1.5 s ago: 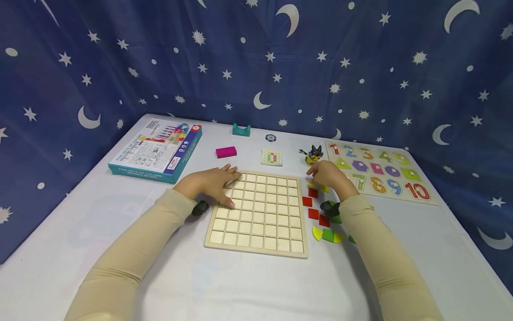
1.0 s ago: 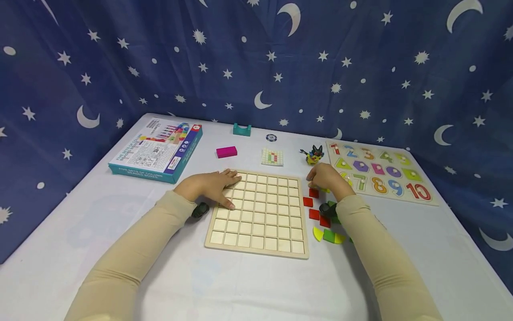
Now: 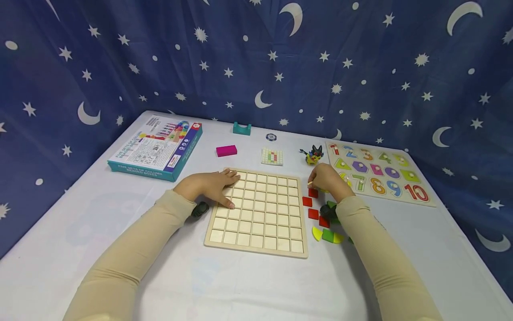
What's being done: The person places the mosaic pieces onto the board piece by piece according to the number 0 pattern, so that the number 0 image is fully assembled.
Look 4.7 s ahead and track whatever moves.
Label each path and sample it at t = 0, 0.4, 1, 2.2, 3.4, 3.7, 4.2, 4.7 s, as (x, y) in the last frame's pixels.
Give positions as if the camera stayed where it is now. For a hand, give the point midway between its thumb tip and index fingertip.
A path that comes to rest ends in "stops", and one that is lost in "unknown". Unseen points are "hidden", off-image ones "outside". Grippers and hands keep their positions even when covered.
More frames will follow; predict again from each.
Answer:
yellow quarter-circle tile: (310, 185) (311, 182) (277, 176) (250, 186) stops
right hand: (308, 186) (309, 182) (274, 174) (248, 184) (278, 182) (299, 183) (320, 188) (319, 189)

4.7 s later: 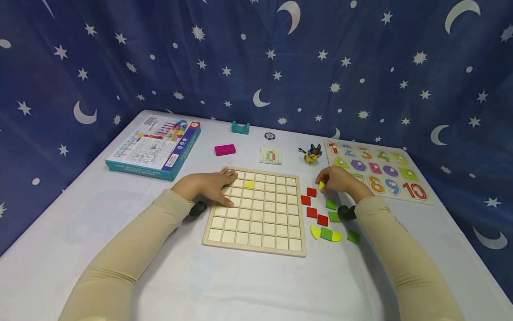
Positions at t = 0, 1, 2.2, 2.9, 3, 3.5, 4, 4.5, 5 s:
yellow quarter-circle tile: (321, 185) (302, 183) (270, 186) stops
right hand: (318, 188) (300, 182) (266, 186) (273, 180) (278, 179) (298, 184) (311, 189) stops

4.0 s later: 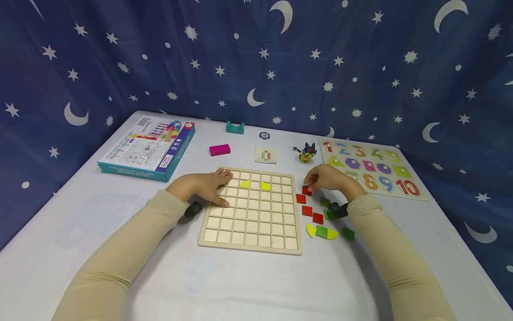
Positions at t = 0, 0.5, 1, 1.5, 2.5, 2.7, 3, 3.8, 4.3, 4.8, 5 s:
red square tile: (307, 190) (305, 189) (305, 192) (288, 183) (256, 183) stops
right hand: (306, 188) (304, 190) (303, 188) (288, 178) (254, 178) (253, 180) (253, 181) (278, 181) (300, 195) stops

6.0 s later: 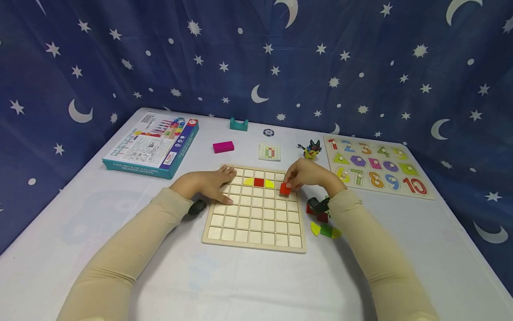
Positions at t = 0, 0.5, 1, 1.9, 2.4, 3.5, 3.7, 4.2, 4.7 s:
red square tile: (285, 189) (270, 192) stops
red square tile: (310, 210) (310, 210) (310, 210) (310, 210) (310, 208) (302, 204) (294, 203) (274, 202) (270, 203)
right hand: (285, 185) (270, 188) (270, 190) (303, 200) (308, 210) (302, 199) (294, 198) (272, 197) (266, 199)

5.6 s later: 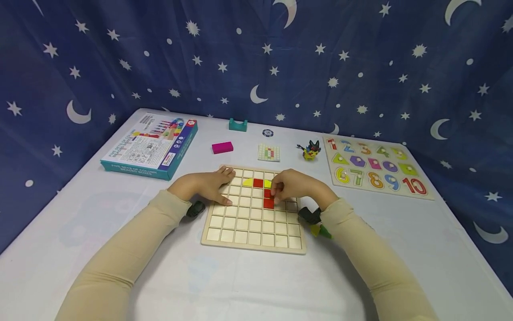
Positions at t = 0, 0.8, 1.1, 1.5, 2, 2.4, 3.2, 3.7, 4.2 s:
red square tile: (321, 217) (321, 217) (323, 217) (321, 216) (318, 213) (313, 211) (278, 208) (269, 213) (269, 214)
right hand: (274, 198) (315, 209) (318, 214) (319, 217) (315, 215) (313, 208) (277, 206) (266, 212) (265, 213)

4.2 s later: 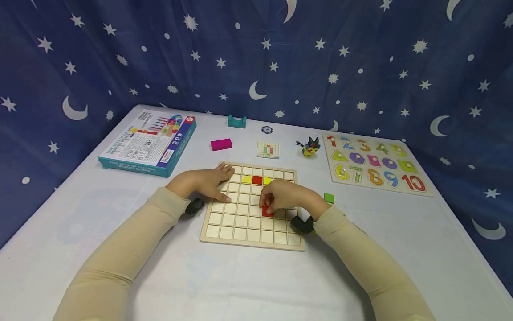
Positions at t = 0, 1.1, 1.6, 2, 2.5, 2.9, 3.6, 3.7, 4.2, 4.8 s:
yellow quarter-circle tile: (335, 230) (335, 230) (334, 230) (332, 226) (327, 222) (318, 214) (268, 221) stops
right hand: (264, 210) (323, 221) (330, 230) (329, 228) (326, 223) (317, 214) (266, 221) (265, 222) (262, 223) (282, 216)

